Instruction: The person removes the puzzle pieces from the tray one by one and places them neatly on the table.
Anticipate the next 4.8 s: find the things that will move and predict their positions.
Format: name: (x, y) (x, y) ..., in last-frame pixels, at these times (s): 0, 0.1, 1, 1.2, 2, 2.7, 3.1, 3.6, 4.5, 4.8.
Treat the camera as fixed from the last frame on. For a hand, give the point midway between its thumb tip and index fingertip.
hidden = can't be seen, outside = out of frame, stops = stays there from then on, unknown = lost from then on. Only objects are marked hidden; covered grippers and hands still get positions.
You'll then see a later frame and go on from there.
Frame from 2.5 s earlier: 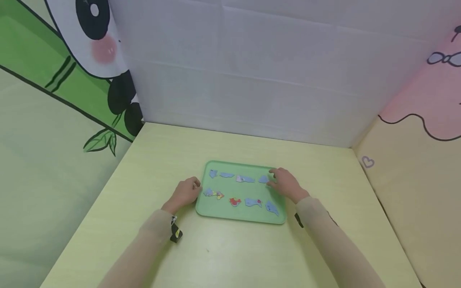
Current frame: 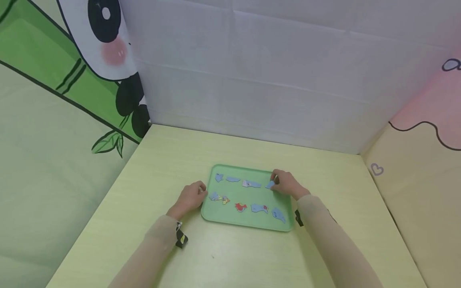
triangular blue puzzle piece: (271, 186) (271, 186) (275, 185) (279, 185) (299, 189) stops
right hand: (265, 184) (265, 183) (271, 180) (275, 180) (294, 184) (293, 186) (293, 186) (293, 185) (289, 180) (278, 174)

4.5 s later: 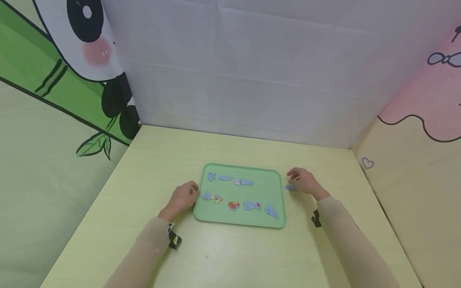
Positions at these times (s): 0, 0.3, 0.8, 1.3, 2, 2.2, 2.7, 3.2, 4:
right hand: (281, 177) (270, 171) (258, 174) (250, 175) (244, 178) (242, 180) stops

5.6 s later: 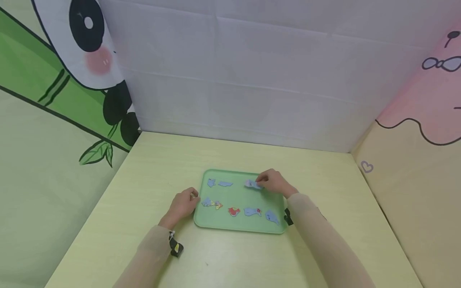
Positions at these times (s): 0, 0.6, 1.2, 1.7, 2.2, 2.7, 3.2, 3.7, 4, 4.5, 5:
long blue puzzle piece with a pink-white patch: (254, 185) (268, 183) (282, 182) (301, 185) (308, 187) (310, 192) (309, 198) (309, 193) stops
right hand: (250, 182) (264, 180) (279, 179) (296, 182) (304, 185) (306, 189) (305, 194) (304, 190) (304, 190) (305, 190) (290, 180)

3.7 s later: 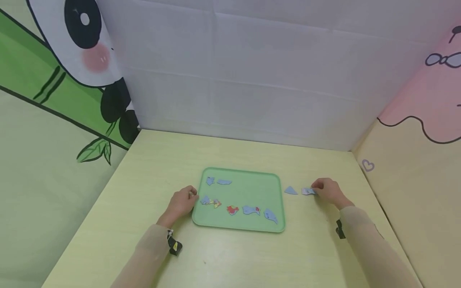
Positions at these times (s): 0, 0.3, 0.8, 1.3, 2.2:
right hand: (306, 188) (306, 188) (306, 188) (291, 178) (261, 172)

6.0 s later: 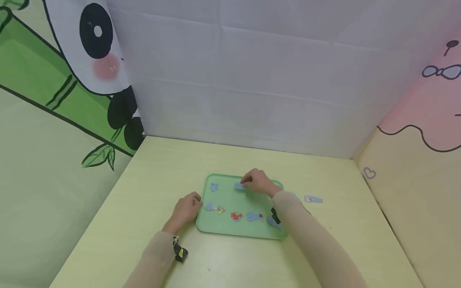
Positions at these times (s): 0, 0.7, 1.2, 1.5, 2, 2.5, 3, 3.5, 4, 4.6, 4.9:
slim plain blue puzzle piece: (241, 186) (263, 184) (278, 182) (292, 184) (312, 189) (325, 192) (335, 198) (334, 200) stops
right hand: (236, 183) (258, 181) (274, 180) (286, 182) (306, 187) (319, 191) (330, 196) (329, 199) (326, 201) (324, 196) (318, 190)

